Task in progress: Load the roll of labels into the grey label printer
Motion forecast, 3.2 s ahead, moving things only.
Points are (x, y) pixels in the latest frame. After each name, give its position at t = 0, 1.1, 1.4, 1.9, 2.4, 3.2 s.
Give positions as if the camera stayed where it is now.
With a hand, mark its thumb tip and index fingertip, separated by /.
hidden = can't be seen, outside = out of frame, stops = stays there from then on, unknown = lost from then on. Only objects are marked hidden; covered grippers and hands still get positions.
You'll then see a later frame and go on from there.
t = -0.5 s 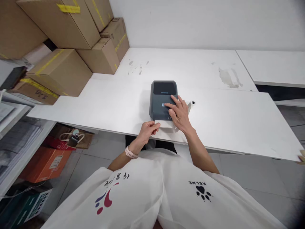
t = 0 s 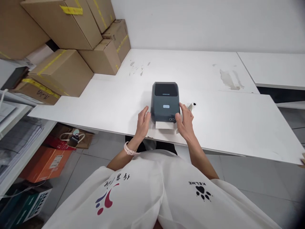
grey label printer: (165, 102) (165, 94) (165, 92) stops
wide white label roll: (164, 125) (164, 125) (162, 99) (194, 78) (193, 87) (190, 88)
small narrow white label roll: (193, 106) (193, 106) (193, 106) (193, 106) (193, 106) (162, 98)
left hand: (149, 113)/(150, 107) (154, 103)/(152, 98) stops
right hand: (176, 114)/(178, 103) (177, 46)/(191, 27) (160, 105)/(158, 93) (191, 90)/(187, 69) (190, 91)/(196, 80) (163, 97)/(159, 93)

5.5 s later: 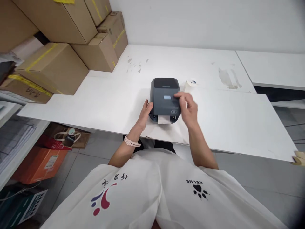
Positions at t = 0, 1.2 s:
right hand: (184, 96)/(176, 95) (171, 111)/(165, 107)

